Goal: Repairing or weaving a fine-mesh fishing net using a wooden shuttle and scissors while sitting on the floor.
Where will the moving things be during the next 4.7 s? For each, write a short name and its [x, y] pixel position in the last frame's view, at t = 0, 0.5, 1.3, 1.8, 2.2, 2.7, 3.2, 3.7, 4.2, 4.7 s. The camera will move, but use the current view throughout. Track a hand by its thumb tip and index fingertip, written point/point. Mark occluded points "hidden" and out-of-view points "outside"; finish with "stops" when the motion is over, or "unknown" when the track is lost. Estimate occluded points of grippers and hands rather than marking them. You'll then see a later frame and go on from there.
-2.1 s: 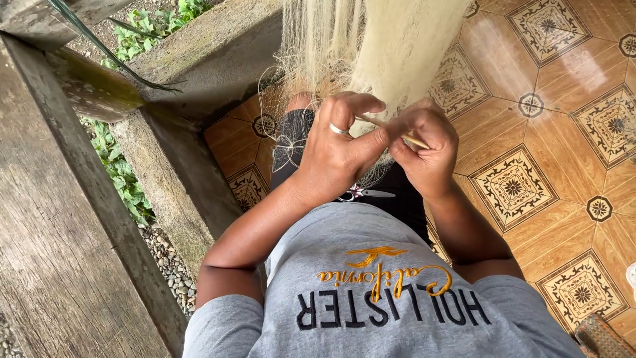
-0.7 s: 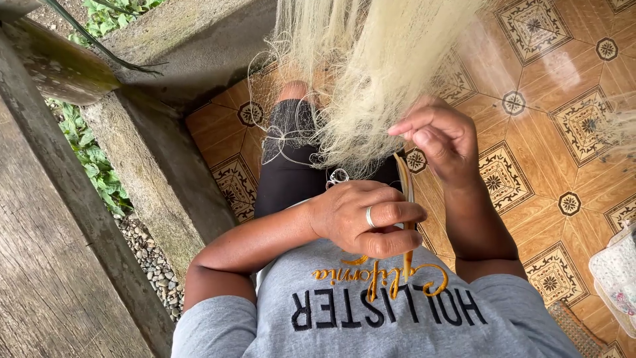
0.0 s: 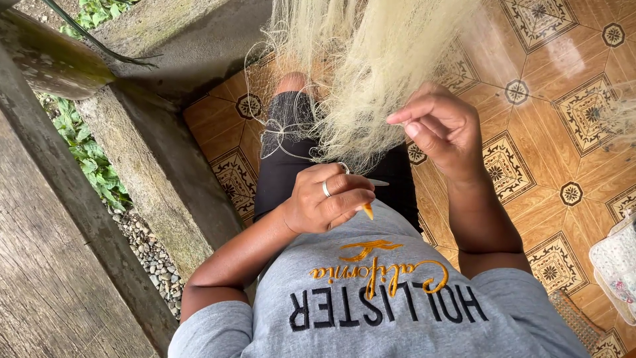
wooden netting shuttle: [356, 197] [363, 202] [358, 192] [353, 180] [355, 178] [355, 177] [351, 170] [349, 175] [366, 145] [378, 118]
pale fine-mesh fishing net: [370, 75] [369, 75] [368, 74] [372, 73] [375, 71] [376, 71] [375, 72] [377, 73] [378, 69] [380, 56]
left hand: [361, 208]/[374, 197] [375, 206]/[380, 203] [375, 192]/[380, 188] [366, 177]/[372, 170] [367, 177]/[371, 170] [365, 176]/[371, 167] [356, 172]/[356, 166] [355, 179]/[355, 174] [375, 143]/[379, 128] [423, 133]/[412, 103]
right hand: [410, 129]/[397, 121] [413, 125]/[400, 119] [406, 125]/[404, 121] [411, 128]/[406, 126] [413, 126]/[408, 124] [421, 125]/[415, 122] [421, 123]/[418, 119] [421, 118]/[418, 115] [433, 113]/[428, 116] [416, 121]/[420, 121]

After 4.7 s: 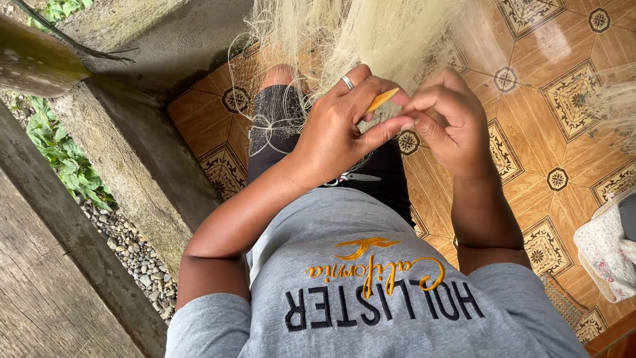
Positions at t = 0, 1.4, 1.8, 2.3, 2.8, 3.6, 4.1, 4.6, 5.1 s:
wooden netting shuttle: [364, 111] [344, 137] [349, 135] [366, 124] [382, 111] [427, 112] [372, 82] [336, 91] [344, 97]
pale fine-mesh fishing net: [364, 48] [360, 54] [362, 51] [366, 44] [365, 42] [359, 42] [364, 47] [367, 60] [367, 63]
left hand: [410, 125]/[397, 95] [377, 133]/[371, 118] [383, 133]/[380, 115] [403, 126]/[401, 98] [415, 114]/[423, 94] [452, 144]/[463, 127] [404, 128]/[420, 126] [382, 124]/[400, 117] [381, 121]/[396, 108]
right hand: [402, 114]/[406, 113] [410, 116]/[410, 117] [407, 123]/[415, 125] [402, 124]/[401, 112] [403, 119]/[407, 109] [409, 95]/[415, 105] [415, 106]/[420, 105] [404, 105]/[416, 108] [399, 103]/[412, 107]

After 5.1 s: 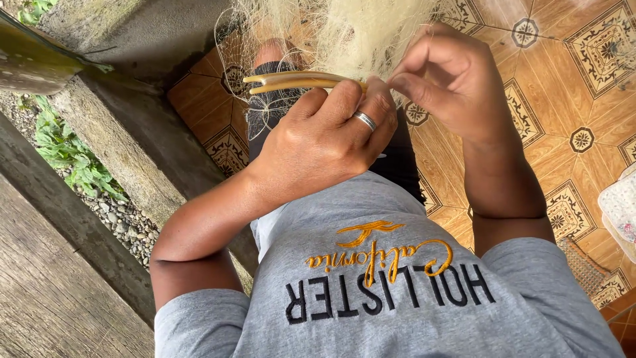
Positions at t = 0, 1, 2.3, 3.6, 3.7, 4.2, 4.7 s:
wooden netting shuttle: [328, 82] [371, 129] [341, 132] [334, 154] [336, 145] [338, 128] [339, 117]
pale fine-mesh fishing net: [353, 40] [352, 50] [344, 45] [344, 44] [343, 43] [341, 38] [340, 34]
left hand: [370, 104]/[386, 89] [393, 177]/[403, 180] [372, 142]/[365, 94] [364, 144]/[377, 126] [363, 135]/[373, 103] [364, 121]/[362, 100] [374, 109]/[363, 92]
right hand: [390, 82]/[405, 85] [398, 76]/[403, 79] [408, 78]/[411, 75] [396, 97]/[398, 97] [396, 101]/[399, 100] [389, 110]/[391, 108] [385, 114]/[387, 109]

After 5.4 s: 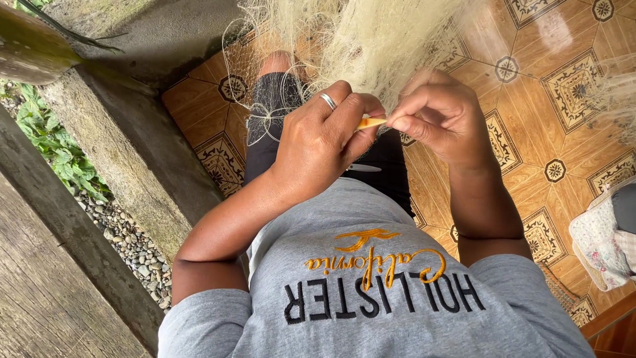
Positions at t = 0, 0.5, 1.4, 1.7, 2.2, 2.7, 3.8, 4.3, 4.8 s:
wooden netting shuttle: [350, 129] [348, 126] [340, 108] [343, 104] [345, 106] [347, 119] [355, 131] [341, 119] [348, 110]
left hand: [374, 128]/[371, 110] [382, 125]/[381, 111] [381, 116]/[378, 101] [377, 114]/[371, 100] [373, 123]/[371, 116] [378, 114]/[372, 110] [377, 136]/[382, 120] [373, 108]/[383, 109] [398, 114]/[383, 110]
right hand: [394, 124]/[394, 120] [396, 121]/[401, 120] [388, 112]/[394, 108] [388, 111]/[394, 109] [392, 107]/[395, 104] [395, 111]/[396, 105] [406, 108]/[406, 109] [417, 99]/[416, 106] [412, 101]/[408, 108]

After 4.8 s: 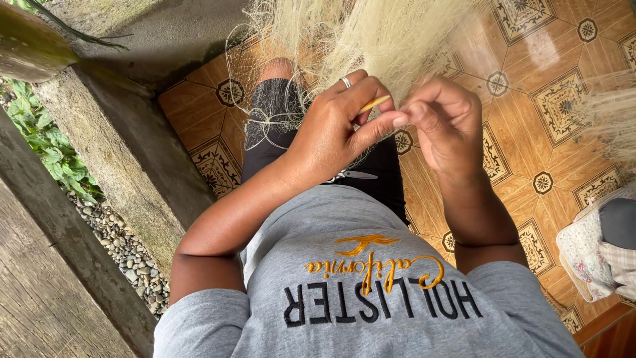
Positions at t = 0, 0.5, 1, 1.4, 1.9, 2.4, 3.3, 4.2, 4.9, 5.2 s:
wooden netting shuttle: [354, 113] [359, 100] [357, 97] [333, 97] [339, 129] [332, 129] [344, 120] [367, 106] [393, 106] [426, 128]
pale fine-mesh fishing net: [364, 48] [365, 45] [364, 45] [368, 47] [364, 53] [364, 52] [363, 51] [377, 17] [373, 29] [370, 40]
left hand: [403, 119]/[388, 115] [401, 110]/[381, 110] [399, 108]/[379, 108] [364, 87]/[386, 67] [366, 120]/[378, 111] [376, 116]/[362, 109] [390, 109]/[370, 105] [390, 114]/[403, 87] [401, 108]/[427, 92] [433, 142]/[436, 146]
right hand: [414, 107]/[410, 113] [416, 104]/[410, 108] [403, 118]/[408, 110] [405, 107]/[406, 106] [407, 109]/[405, 108] [398, 109]/[402, 106] [392, 112]/[398, 113] [396, 109]/[396, 100] [389, 112]/[389, 102] [394, 114]/[398, 106]

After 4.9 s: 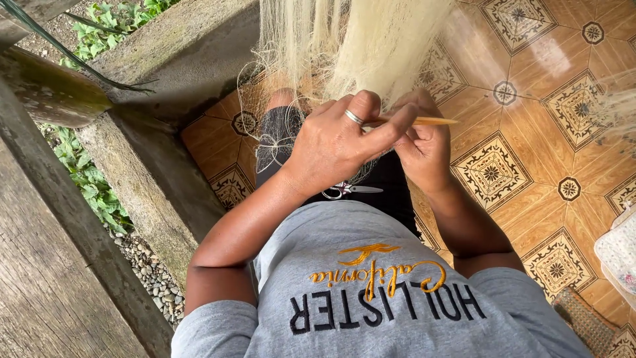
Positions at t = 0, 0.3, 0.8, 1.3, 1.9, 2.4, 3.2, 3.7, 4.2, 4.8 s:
wooden netting shuttle: [383, 122] [413, 141] [410, 221] [367, 170] [373, 168] [376, 175] [377, 181] [376, 176] [375, 140] [296, 178]
pale fine-mesh fishing net: [360, 55] [358, 65] [356, 87] [356, 85] [358, 85] [357, 87] [358, 85] [359, 85] [363, 75] [365, 89]
left hand: [391, 124]/[411, 108] [422, 154]/[424, 157] [422, 227]/[422, 232] [378, 169]/[374, 153] [380, 167]/[378, 155] [381, 173]/[380, 164] [385, 176]/[384, 168] [385, 171]/[384, 162] [381, 135]/[379, 102] [311, 177]/[323, 178]
right hand: [383, 128]/[381, 119] [386, 129]/[389, 122] [396, 122]/[388, 126] [396, 124]/[391, 128] [393, 130]/[387, 133] [396, 123]/[387, 121] [400, 127]/[390, 123] [397, 126]/[391, 124] [393, 124]/[390, 131] [388, 117]/[388, 120]

